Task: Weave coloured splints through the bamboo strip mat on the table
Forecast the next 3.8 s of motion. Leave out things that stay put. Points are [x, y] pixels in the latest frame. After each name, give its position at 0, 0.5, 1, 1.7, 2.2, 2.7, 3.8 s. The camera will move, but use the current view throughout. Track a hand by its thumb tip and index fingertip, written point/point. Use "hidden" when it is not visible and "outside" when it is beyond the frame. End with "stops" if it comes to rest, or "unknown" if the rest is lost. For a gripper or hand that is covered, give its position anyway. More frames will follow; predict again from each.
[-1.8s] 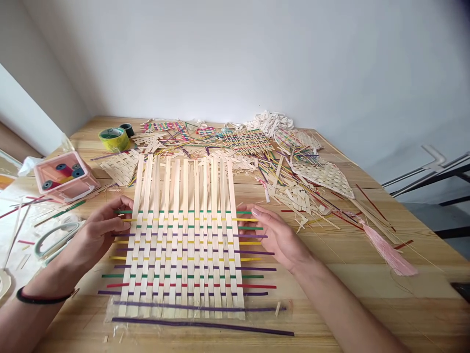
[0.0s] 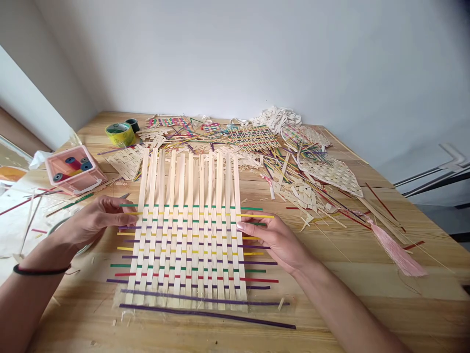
left hand: [137, 222]/[134, 224] [136, 223]/[136, 226] [137, 221]/[138, 223] [138, 220]/[138, 222] [140, 221]/[140, 223] [139, 221]/[137, 218] [140, 208]/[133, 213]

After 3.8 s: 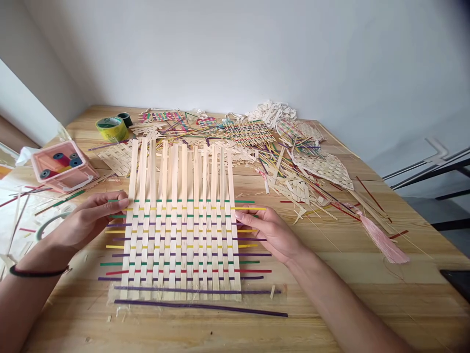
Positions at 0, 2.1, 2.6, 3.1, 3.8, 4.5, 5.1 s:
woven bamboo strip mat: [181, 227] [179, 226] [178, 224] [179, 221] [180, 218] [178, 217] [174, 218]
left hand: [133, 205]/[128, 210] [132, 196]/[133, 204] [131, 195]/[133, 197] unknown
right hand: [234, 214]/[230, 217] [235, 214]/[232, 215] [237, 212]/[232, 213] [262, 189]/[254, 193] [243, 151]/[244, 159] [160, 137]/[154, 139] [137, 139]/[135, 143]

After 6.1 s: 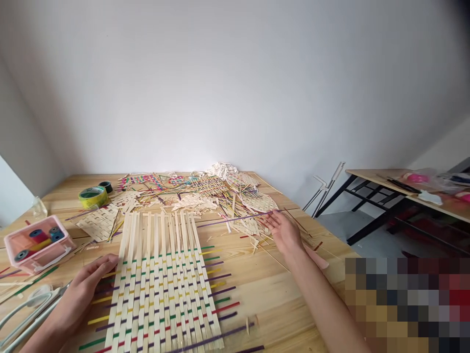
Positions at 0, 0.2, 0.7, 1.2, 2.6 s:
purple splint: [236, 219] [238, 222] [245, 218] [246, 221] [241, 217]
left hand: [125, 261]/[117, 266] [137, 269]/[122, 265] unknown
right hand: [270, 208]/[275, 211] [268, 210]/[273, 213] [282, 209]/[287, 214] [285, 216]/[288, 216] [280, 214]/[288, 216]

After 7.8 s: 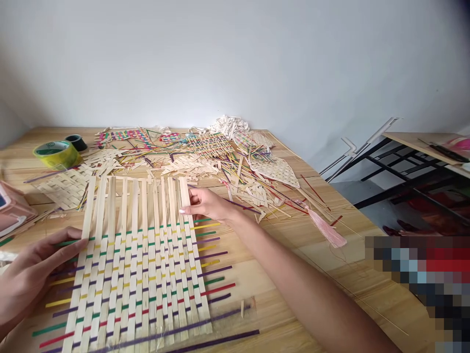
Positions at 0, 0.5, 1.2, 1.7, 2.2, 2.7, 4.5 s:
woven bamboo strip mat: [138, 256] [143, 255] [152, 252] [149, 252] [156, 258] stops
purple splint: [224, 199] [224, 199] [224, 199] [224, 199] [224, 199] hidden [236, 137]
right hand: [176, 218]/[186, 207] [180, 213]/[186, 206] [181, 208]/[185, 202] stops

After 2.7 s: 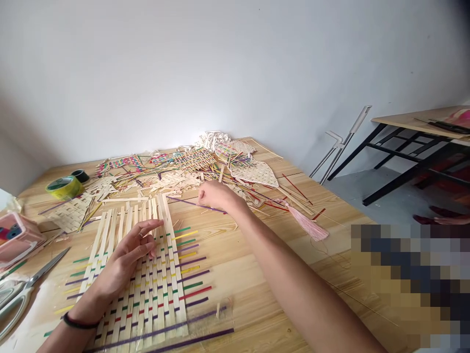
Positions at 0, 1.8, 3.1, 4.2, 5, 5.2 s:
purple splint: hidden [198, 155] [188, 192] [201, 201] [211, 200] [216, 198]
left hand: [153, 236]/[160, 222] [149, 236]/[153, 219] [156, 238]/[160, 222] [159, 242]/[164, 231] [161, 243]/[166, 235] [162, 244]/[167, 239]

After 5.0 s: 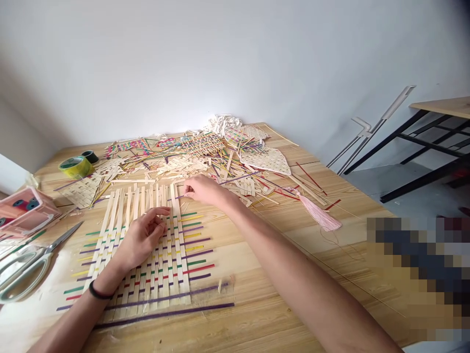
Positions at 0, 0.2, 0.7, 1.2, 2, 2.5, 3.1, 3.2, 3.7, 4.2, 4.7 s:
purple splint: [217, 185] [222, 183] [224, 191] [225, 197] [225, 200] [225, 199] [224, 198] [224, 199] [223, 196] [218, 192] [214, 191]
left hand: [166, 223]/[171, 216] [167, 224]/[172, 220] [167, 224]/[172, 221] [167, 225]/[172, 222] [167, 225]/[171, 214] [170, 226]/[170, 207] stops

